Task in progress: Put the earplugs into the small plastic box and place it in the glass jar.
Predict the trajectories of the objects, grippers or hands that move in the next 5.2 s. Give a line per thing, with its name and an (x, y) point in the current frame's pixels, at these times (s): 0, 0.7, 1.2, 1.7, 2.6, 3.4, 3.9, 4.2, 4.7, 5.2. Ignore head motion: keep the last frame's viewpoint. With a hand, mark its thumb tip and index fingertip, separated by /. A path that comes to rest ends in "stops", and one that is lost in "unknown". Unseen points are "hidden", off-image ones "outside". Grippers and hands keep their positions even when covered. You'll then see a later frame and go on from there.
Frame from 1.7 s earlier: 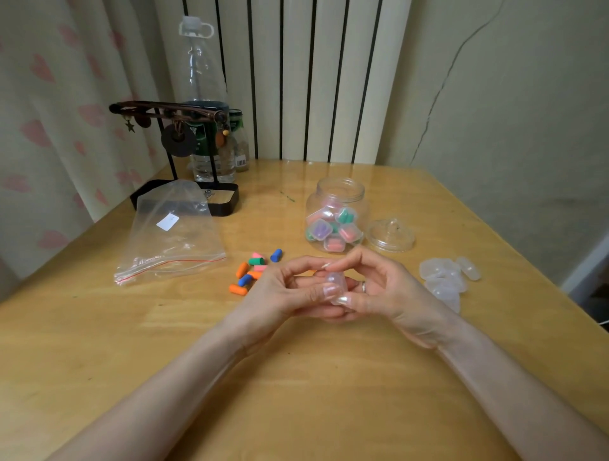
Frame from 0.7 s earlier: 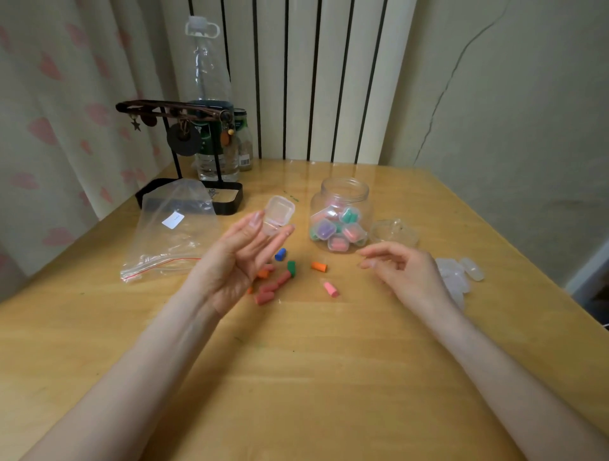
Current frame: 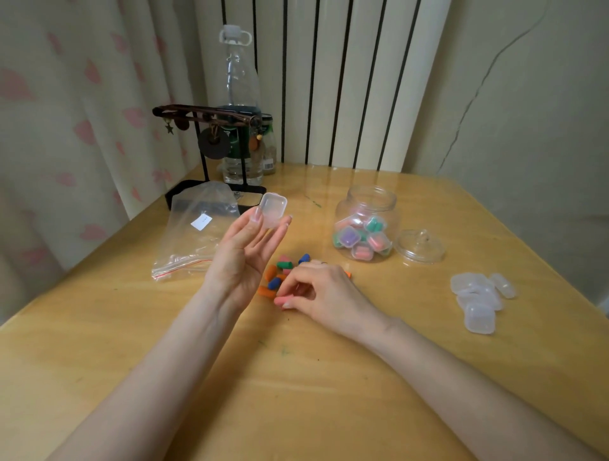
small clear plastic box: (270, 212) (332, 254) (348, 262) (348, 260) (321, 261) (385, 186) hidden hidden hidden hidden
small clear plastic box: hidden hidden hidden hidden hidden hidden hidden hidden (455, 282) (357, 264)
pink foam earplug: (288, 298) (341, 236) (338, 250) (333, 257) (322, 256) (388, 183) hidden hidden hidden hidden
pink foam earplug: (282, 301) (331, 238) (335, 259) (331, 268) (320, 266) (383, 188) hidden hidden hidden hidden
left hand: (264, 214)/(270, 211) (309, 238)/(335, 237) (322, 250)/(348, 255) (330, 249)/(348, 258) (329, 253)/(339, 260) (318, 248)/(323, 249) (329, 264)/(329, 256) (325, 262)/(326, 255) (331, 266)/(333, 260) (363, 279)/(364, 243)
right hand: (279, 302)/(282, 297) (335, 246)/(337, 236) (330, 252)/(336, 248) (327, 264)/(333, 252) (316, 285)/(310, 242) (387, 189)/(392, 156) (435, 278)/(449, 263) (452, 284)/(439, 270) (456, 285)/(437, 264) (365, 261)/(362, 252)

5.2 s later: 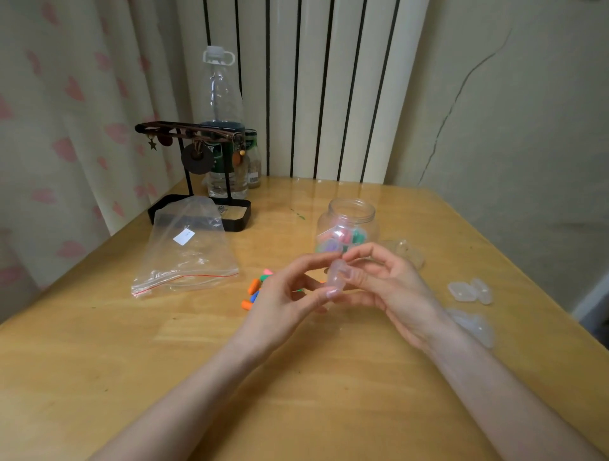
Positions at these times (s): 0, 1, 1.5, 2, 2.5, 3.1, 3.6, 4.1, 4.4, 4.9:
small clear plastic box: (336, 277) (330, 294) (310, 249) (223, 223) (235, 225) (304, 272) (322, 278) (321, 272) (316, 266) (303, 284)
green foam earplug: (297, 289) (297, 289) (297, 289) (298, 287) (303, 273) (312, 245) (313, 265) (309, 270) (304, 267) (299, 278)
green foam earplug: (263, 279) (263, 279) (263, 279) (263, 279) (259, 274) (299, 255) (307, 285) (304, 280) (300, 278) (301, 290)
left hand: (342, 291)/(342, 256) (334, 297)/(339, 279) (289, 252)/(301, 239) (217, 227)/(218, 224) (226, 231)/(228, 223) (290, 256)/(308, 259) (307, 273)/(330, 272) (303, 268)/(325, 264) (311, 268)/(329, 268) (318, 278)/(319, 290)
right hand: (342, 273)/(341, 264) (329, 307)/(331, 289) (351, 261)/(335, 253) (302, 291)/(292, 286) (267, 268)/(264, 259) (316, 254)/(323, 242) (319, 273)/(321, 266) (320, 281)/(315, 264) (312, 276)/(312, 238) (296, 304)/(293, 268)

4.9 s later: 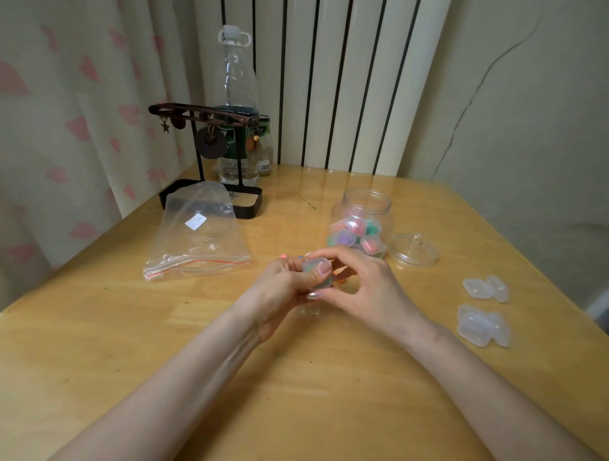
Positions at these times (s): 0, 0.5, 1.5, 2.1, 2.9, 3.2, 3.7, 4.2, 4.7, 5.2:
small clear plastic box: (319, 273) (323, 270) (382, 230) stops
small clear plastic box: (498, 288) (498, 288) (490, 287) (353, 271) (357, 268) (349, 274) (346, 262) (349, 263) (357, 292) (361, 291)
left hand: (334, 268)/(334, 280) (329, 263)/(342, 268) (322, 262)/(325, 257) (357, 287)/(354, 256) (347, 285)/(351, 251) (351, 284)/(344, 251) (342, 279)/(354, 237) (346, 266)/(352, 240) (348, 291)/(367, 275) (351, 289)/(361, 270)
right hand: (310, 294)/(308, 257) (311, 288)/(310, 254) (479, 304)/(467, 284) (347, 262)/(341, 258) (346, 283)/(340, 249) (346, 290)/(331, 253) (344, 270)/(340, 256) (351, 274)/(354, 264) (347, 302)/(332, 277) (349, 303)/(341, 277)

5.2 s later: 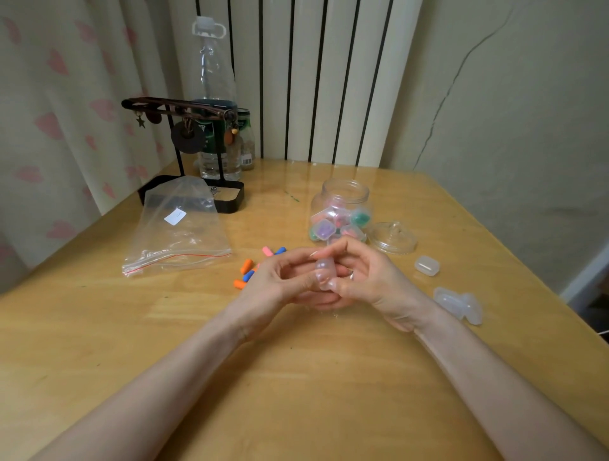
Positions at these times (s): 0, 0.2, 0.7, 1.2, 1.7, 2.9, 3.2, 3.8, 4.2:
small clear plastic box: (325, 273) (323, 274) (312, 235) (241, 207) (219, 206) (285, 236) (277, 241) (309, 216) hidden
orange foam earplug: (314, 265) (314, 265) (314, 265) (309, 250) (246, 256) (276, 234) (275, 237) (308, 214) hidden
orange foam earplug: (246, 266) (246, 266) (246, 266) (246, 266) (243, 263) (278, 242) (275, 245) (305, 220) hidden
left hand: (326, 276)/(337, 257) (330, 274)/(336, 261) (291, 238)/(308, 223) (223, 206)/(233, 206) (203, 206)/(211, 204) (268, 225)/(290, 232) (275, 226)/(292, 233) (290, 234)/(304, 242) (273, 236)/(278, 234)
right hand: (326, 289)/(317, 265) (324, 287)/(316, 264) (344, 245)/(332, 224) (313, 255)/(306, 251) (258, 261)/(235, 268) (275, 228)/(277, 225) (283, 257)/(281, 218) (303, 229)/(308, 206) (416, 208)/(413, 193)

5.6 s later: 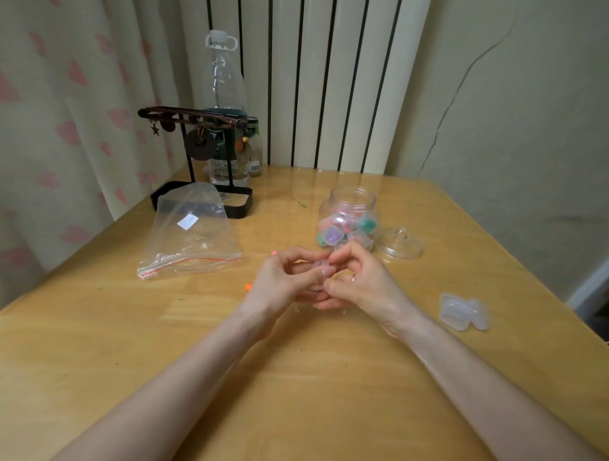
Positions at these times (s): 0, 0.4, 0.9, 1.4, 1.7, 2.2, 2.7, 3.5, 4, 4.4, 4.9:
small clear plastic box: (324, 273) (302, 233) (246, 209) (261, 214) (290, 239) (290, 244) (289, 245) hidden hidden hidden hidden
small clear plastic box: hidden hidden (453, 313) (453, 313) (453, 313) (453, 313) (453, 313) (455, 315) (368, 265) (309, 250) (318, 255)
pink foam earplug: (290, 281) (290, 281) (296, 272) (291, 240) (283, 230) (286, 239) (292, 240) hidden hidden hidden hidden
pink foam earplug: (278, 290) (278, 290) (278, 290) (287, 243) (284, 239) (290, 249) (291, 250) hidden hidden hidden hidden
left hand: (332, 272)/(334, 261) (281, 230)/(296, 223) (230, 207)/(241, 201) (242, 211)/(258, 207) (280, 229)/(304, 230) (281, 233)/(305, 237) (289, 225)/(310, 241) (277, 234)/(287, 239) (321, 259)/(335, 268) (313, 265)/(318, 243) (320, 271)/(324, 242)
right hand: (320, 284)/(332, 266) (326, 232)/(317, 225) (294, 279)/(293, 271) (285, 251)/(291, 246) (288, 240)/(297, 242) (289, 239)/(291, 210) (282, 258)/(278, 228) (464, 332)/(436, 304) (370, 279)/(364, 254) (314, 255)/(304, 236) (319, 262)/(314, 237)

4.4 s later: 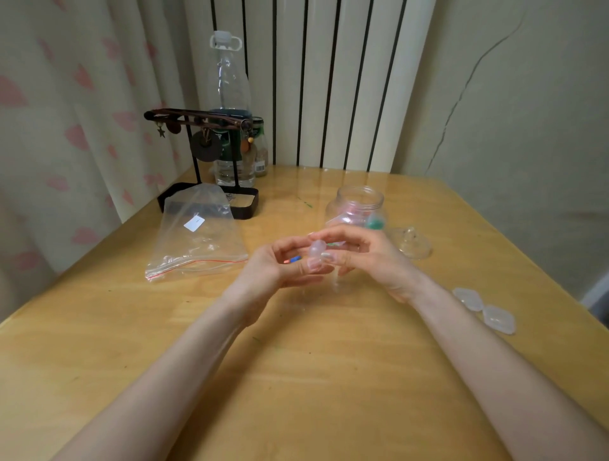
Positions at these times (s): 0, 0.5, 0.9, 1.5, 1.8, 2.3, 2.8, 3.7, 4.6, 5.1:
small clear plastic box: (318, 254) (327, 258) (326, 262) (323, 267) (327, 270) (330, 277) (332, 258) (334, 278) (322, 288) (317, 260)
left hand: (322, 267)/(326, 245) (329, 273)/(332, 244) (334, 277)/(322, 258) (333, 275)/(325, 265) (328, 280)/(329, 261) (327, 289)/(331, 267) (331, 268)/(333, 244) (343, 311)/(327, 283) (329, 309)/(313, 298) (332, 278)/(314, 252)
right hand: (322, 257)/(311, 237) (327, 264)/(322, 239) (325, 266)/(318, 242) (331, 269)/(322, 256) (320, 270)/(309, 257) (322, 279)/(304, 262) (332, 263)/(317, 243) (328, 283)/(314, 271) (325, 291)/(320, 292) (325, 271)/(326, 243)

